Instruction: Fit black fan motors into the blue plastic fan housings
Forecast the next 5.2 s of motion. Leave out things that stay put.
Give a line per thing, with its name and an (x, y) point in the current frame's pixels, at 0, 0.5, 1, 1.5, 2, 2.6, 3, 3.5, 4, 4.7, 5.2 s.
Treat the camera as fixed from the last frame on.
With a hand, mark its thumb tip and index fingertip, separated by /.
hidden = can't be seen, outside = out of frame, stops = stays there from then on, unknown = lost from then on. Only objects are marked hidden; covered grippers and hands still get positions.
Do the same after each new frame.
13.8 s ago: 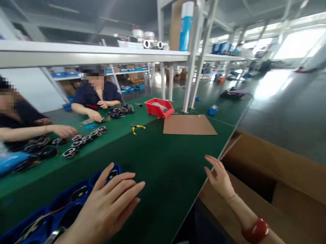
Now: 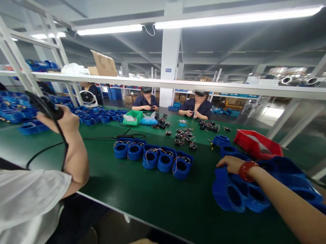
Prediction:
blue plastic fan housing: (121, 148) (121, 148) (122, 146) (111, 144) (96, 146) hidden hidden hidden hidden hidden hidden
blue plastic fan housing: (135, 150) (135, 150) (135, 150) (126, 146) (111, 141) hidden hidden hidden hidden hidden hidden
blue plastic fan housing: (151, 157) (151, 157) (151, 157) (151, 157) (121, 145) (119, 146) stops
blue plastic fan housing: (166, 159) (166, 159) (166, 159) (166, 159) (133, 145) stops
blue plastic fan housing: (182, 165) (182, 165) (182, 165) (168, 158) (145, 151) stops
blue plastic fan housing: (228, 190) (210, 180) (210, 180) (210, 180) (210, 180) (210, 178) (173, 164) (170, 166) (172, 169) stops
blue plastic fan housing: (230, 152) (230, 152) (230, 152) (230, 152) (230, 152) (217, 155) (204, 168) (197, 181) stops
black fan motor with wires: hidden hidden hidden hidden hidden hidden (192, 143) (191, 142) (192, 145) (175, 153) (177, 151)
left hand: (150, 209)/(140, 218) (171, 211)/(176, 196) (134, 152)/(131, 146) (124, 151)/(119, 154) (115, 142)/(112, 142) (207, 198)/(214, 183) (171, 177)/(178, 170) (173, 180)/(174, 175) (174, 175)/(177, 162) (162, 158)/(161, 165) (168, 160)/(167, 170)
right hand: (225, 167)/(216, 167) (193, 167)/(189, 158) (182, 175)/(181, 161) (165, 169)/(162, 164) (141, 159)/(140, 156) (213, 152)/(221, 147) (211, 159)/(205, 156) (188, 141)/(194, 143) (193, 149)/(194, 147) (178, 163)/(175, 157) (180, 161)/(177, 155)

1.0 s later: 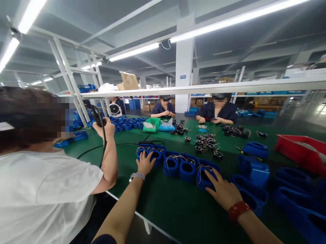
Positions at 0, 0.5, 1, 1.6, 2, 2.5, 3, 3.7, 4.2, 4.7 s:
blue plastic fan housing: (144, 152) (134, 150) (122, 151) hidden hidden hidden hidden hidden hidden hidden
blue plastic fan housing: (157, 155) (147, 152) (135, 146) hidden hidden hidden hidden hidden hidden hidden
blue plastic fan housing: (172, 164) (172, 164) (143, 150) (140, 151) stops
blue plastic fan housing: (188, 167) (188, 167) (153, 151) stops
blue plastic fan housing: (206, 175) (190, 166) (165, 157) stops
blue plastic fan housing: (250, 193) (250, 193) (250, 193) (246, 195) (196, 173) (193, 175) (196, 178) (199, 180) (199, 180) (200, 185)
blue plastic fan housing: (254, 171) (254, 171) (254, 171) (253, 168) (237, 183) (228, 196) stops
black fan motor with wires: hidden hidden hidden hidden (217, 150) (215, 149) (218, 153) (199, 160) (201, 158) (200, 169)
left hand: (155, 158)/(152, 152) (145, 157)/(141, 159) (138, 148)/(135, 148) (245, 220)/(253, 201) (195, 187)/(203, 180) (197, 191)/(198, 185) (199, 186)/(201, 171) (185, 165)/(184, 173) (192, 167)/(191, 178) (198, 195)/(202, 195)
right hand: (208, 187)/(205, 171) (187, 178)/(184, 172) (161, 166)/(160, 162) (245, 162)/(256, 156) (244, 170)/(236, 166) (211, 148)/(219, 150) (218, 157)/(220, 155) (202, 172)/(199, 165) (204, 170)/(200, 163) (203, 178)/(197, 173)

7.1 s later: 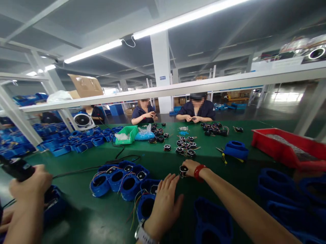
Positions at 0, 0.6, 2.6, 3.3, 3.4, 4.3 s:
blue plastic fan housing: (148, 200) (132, 232) stops
blue plastic fan housing: (211, 220) (211, 220) (176, 214) (167, 217) (167, 219) (147, 197)
blue plastic fan housing: (298, 234) (298, 234) hidden (196, 216) (197, 218) (167, 216)
black fan motor with wires: (154, 189) (144, 208) stops
black fan motor with wires: hidden (216, 213) (179, 205) (171, 206) (170, 207) (151, 187)
left hand: (179, 195)/(180, 177) (203, 223)/(205, 236) outside/(188, 206) outside/(175, 201) outside/(166, 197) (150, 220)/(157, 193)

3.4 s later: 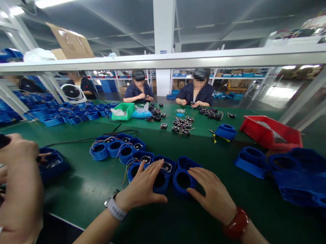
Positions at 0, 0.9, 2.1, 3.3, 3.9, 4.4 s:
blue plastic fan housing: (139, 167) (139, 167) (120, 149) (119, 155) stops
blue plastic fan housing: (162, 175) (145, 159) (133, 162) stops
blue plastic fan housing: (186, 176) (160, 173) (152, 170) stops
black fan motor with wires: (167, 167) (149, 154) (140, 154) stops
black fan motor with wires: hidden hidden (183, 127) (183, 127) (209, 154) (208, 183)
left hand: (165, 198)/(163, 160) (147, 177)/(154, 159) (131, 158)/(130, 148) (172, 186)/(181, 174) (203, 162)/(202, 160) (196, 206)/(202, 209)
right hand: (186, 188)/(185, 171) (167, 175)/(165, 166) (157, 174)/(156, 164) (185, 139)/(182, 134) (208, 160)/(210, 159) (204, 186)/(199, 178)

